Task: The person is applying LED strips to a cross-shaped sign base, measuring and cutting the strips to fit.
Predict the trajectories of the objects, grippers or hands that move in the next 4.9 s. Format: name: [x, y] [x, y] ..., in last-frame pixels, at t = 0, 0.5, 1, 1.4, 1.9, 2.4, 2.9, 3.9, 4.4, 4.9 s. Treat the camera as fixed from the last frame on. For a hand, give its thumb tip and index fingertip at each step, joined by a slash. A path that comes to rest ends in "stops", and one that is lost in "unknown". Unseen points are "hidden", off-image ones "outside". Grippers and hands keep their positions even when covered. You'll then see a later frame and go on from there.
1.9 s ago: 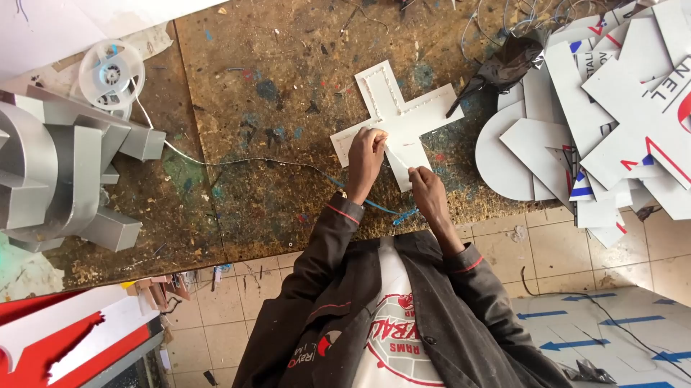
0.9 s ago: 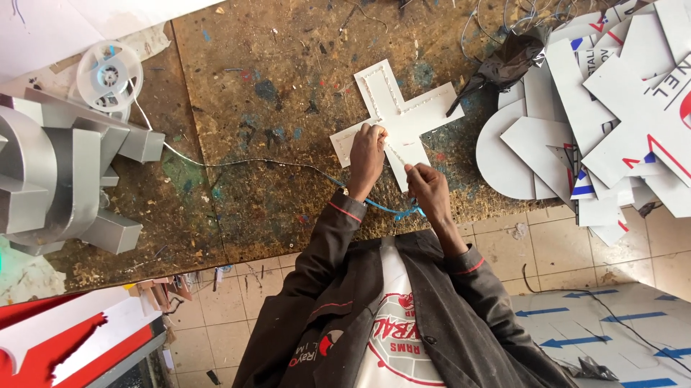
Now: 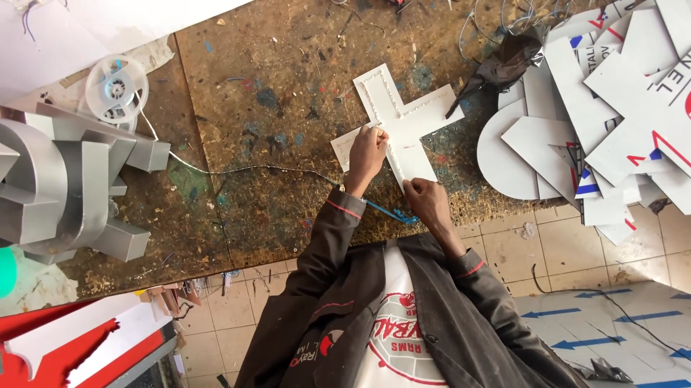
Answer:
left hand: [387, 142]/[385, 140] [388, 143]/[387, 141] [390, 142]/[386, 142] [389, 142]/[385, 141] [389, 142]/[385, 142] [374, 136]/[378, 134] [388, 148]/[387, 146] stops

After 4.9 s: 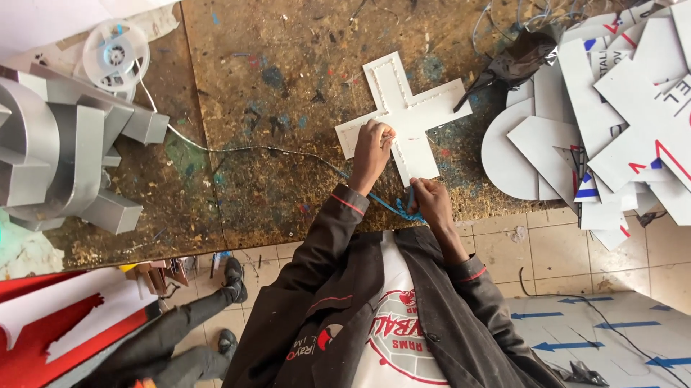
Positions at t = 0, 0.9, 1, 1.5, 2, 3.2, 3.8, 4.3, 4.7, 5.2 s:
LED strip with blue backing: [318, 157] [318, 157] [317, 157] [317, 175] [322, 177] [326, 160] [332, 160] [334, 161] [336, 164] [330, 157]
left hand: [393, 139]/[392, 136] [404, 168]/[409, 169] [411, 175]/[411, 179] [417, 181]/[408, 177] [414, 180]/[410, 176] [407, 177]/[410, 178] [412, 173]/[411, 174] [413, 178]/[412, 179] [410, 184]/[409, 177] [412, 179]/[405, 178]
right hand: [412, 180]/[410, 202] [402, 186]/[402, 203] [403, 184]/[404, 202] [422, 199]/[419, 213] [410, 190]/[410, 186] [413, 189]/[421, 187] [415, 206]/[419, 209] [414, 204]/[418, 205] [425, 190]/[428, 189] [428, 179]/[429, 176]

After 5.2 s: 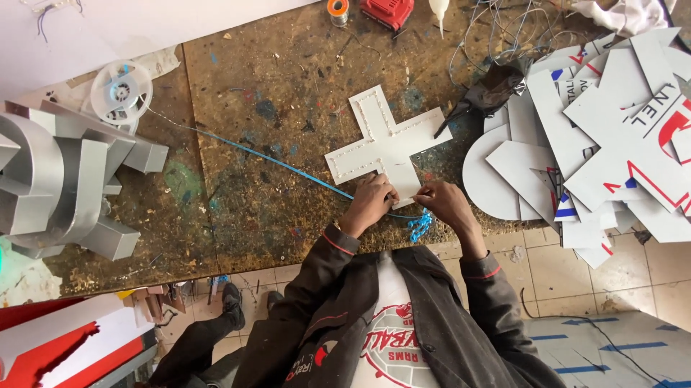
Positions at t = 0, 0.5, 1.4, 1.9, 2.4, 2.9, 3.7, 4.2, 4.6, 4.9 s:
white cross-shaped sign base: [388, 147] [387, 146] [387, 145] [387, 146] [387, 146] [389, 148] [371, 135] [384, 146] [380, 146] [377, 146]
LED strip with blue backing: [318, 181] [320, 182] [319, 182] [319, 183] [319, 182] [321, 183] [288, 163] [276, 160] [269, 159] [265, 157]
left hand: [398, 200]/[392, 200] [401, 199]/[391, 201] [399, 201]/[392, 201] [397, 205]/[392, 207] [396, 203]/[392, 192] [397, 207]/[384, 198] [345, 187]/[343, 153] [320, 149]/[328, 137] [321, 153]/[332, 153] [318, 153]/[327, 140]
right hand: [412, 200]/[415, 198] [408, 197]/[413, 199] [409, 196]/[412, 197] [409, 197]/[413, 198] [409, 195]/[415, 198] [405, 196]/[423, 189] [373, 167]/[376, 165] [372, 178]/[376, 172] [328, 166]/[336, 165] [324, 164]/[330, 176]

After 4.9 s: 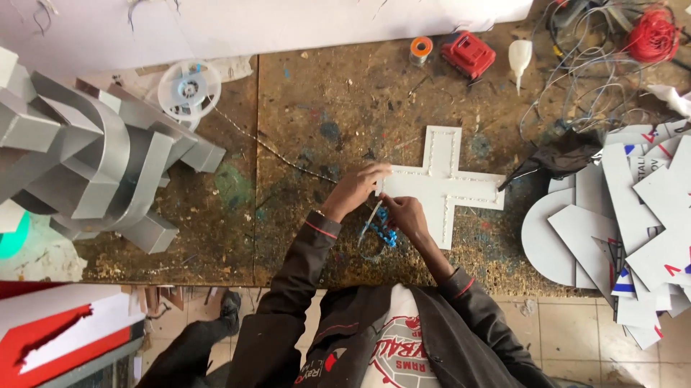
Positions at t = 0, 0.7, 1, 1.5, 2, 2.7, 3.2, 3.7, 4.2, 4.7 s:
LED strip with blue backing: [324, 178] [328, 177] [329, 179] [330, 176] [333, 173] [338, 177] [339, 178] [344, 181] [344, 185] [342, 186]
left hand: [379, 183]/[391, 172] [385, 197]/[392, 187] [382, 199]/[391, 187] [381, 196]/[390, 187] [394, 191]/[387, 185] [403, 202]/[401, 205] [400, 209]/[395, 209] [394, 208]/[394, 209] stops
right hand: [382, 194]/[382, 206] [395, 210]/[394, 215] [390, 206]/[385, 213] [397, 209]/[396, 220] [398, 216]/[399, 225] [393, 217]/[396, 226] [411, 232]/[414, 233] [449, 222]/[456, 215] [420, 208]/[423, 207] [426, 198]/[429, 197]

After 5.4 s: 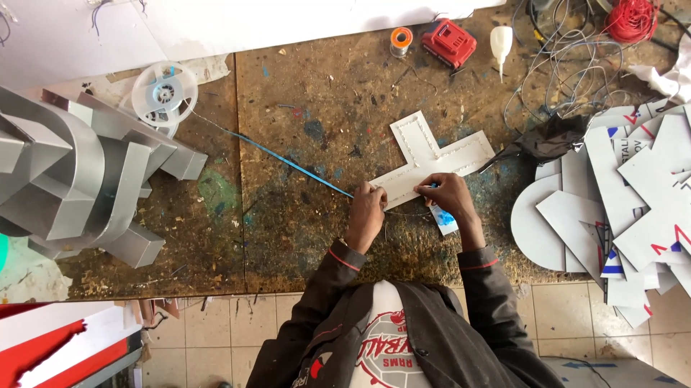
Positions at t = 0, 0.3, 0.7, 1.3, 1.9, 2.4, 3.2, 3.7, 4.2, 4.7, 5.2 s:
white plastic LED strip reel: [164, 94] [164, 94] [164, 94] [164, 94] [164, 94] [164, 94] [187, 106] [342, 175] [336, 168] [283, 165] [283, 165]
LED strip with blue backing: [335, 188] [334, 186] [336, 187] [335, 188] [338, 190] [326, 180] [341, 145] [455, 277] [385, 218] [382, 222] [368, 220]
left hand: [385, 200]/[380, 204] [388, 202]/[381, 197] [390, 201]/[383, 196] [386, 201]/[381, 194] [385, 201]/[383, 197] [370, 218]/[366, 201] [307, 147]/[305, 151] [430, 265]/[434, 269] [360, 197]/[347, 179] [385, 187]/[386, 179] [429, 188]/[431, 185]
right hand: [417, 191]/[418, 189] [415, 189]/[421, 189] [417, 191]/[427, 191] [421, 189]/[426, 189] [426, 188]/[431, 189] [433, 185]/[435, 182] [434, 180]/[436, 183] [437, 181]/[440, 184] [437, 179]/[440, 184] [449, 185]/[440, 200] [461, 219]/[459, 220]

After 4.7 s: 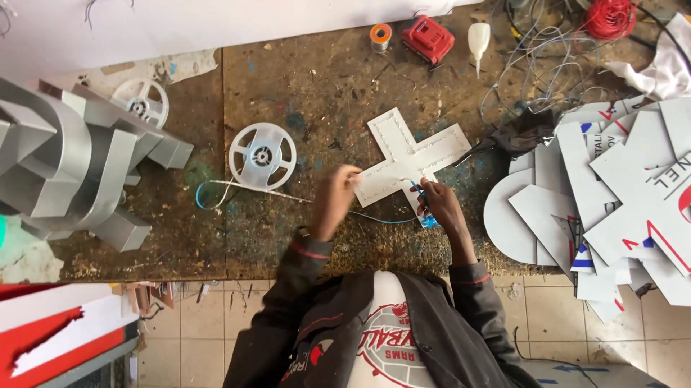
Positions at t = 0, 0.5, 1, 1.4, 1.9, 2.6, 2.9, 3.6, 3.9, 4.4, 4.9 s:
LED strip with blue backing: [356, 213] [342, 210] [338, 218] [331, 215] [335, 217] [336, 217] [336, 218] [340, 225] [342, 228] [349, 230] [339, 230]
left hand: [359, 179]/[361, 171] [403, 181]/[405, 178] [403, 179]/[405, 178] [401, 182]/[404, 173] [405, 179]/[400, 181] [404, 180]/[398, 181] [403, 180]/[401, 179] [402, 181]/[400, 178] [402, 181]/[400, 178] [404, 190]/[407, 184] [424, 223]/[426, 219]
right hand: [421, 178]/[414, 193] [430, 211]/[430, 213] [441, 199]/[444, 195] [413, 177]/[410, 189] [410, 182]/[408, 196] [413, 189]/[412, 205] [412, 190]/[413, 207] [424, 218]/[429, 235] [425, 217]/[429, 236] [423, 218]/[430, 238] [436, 232]/[437, 241]

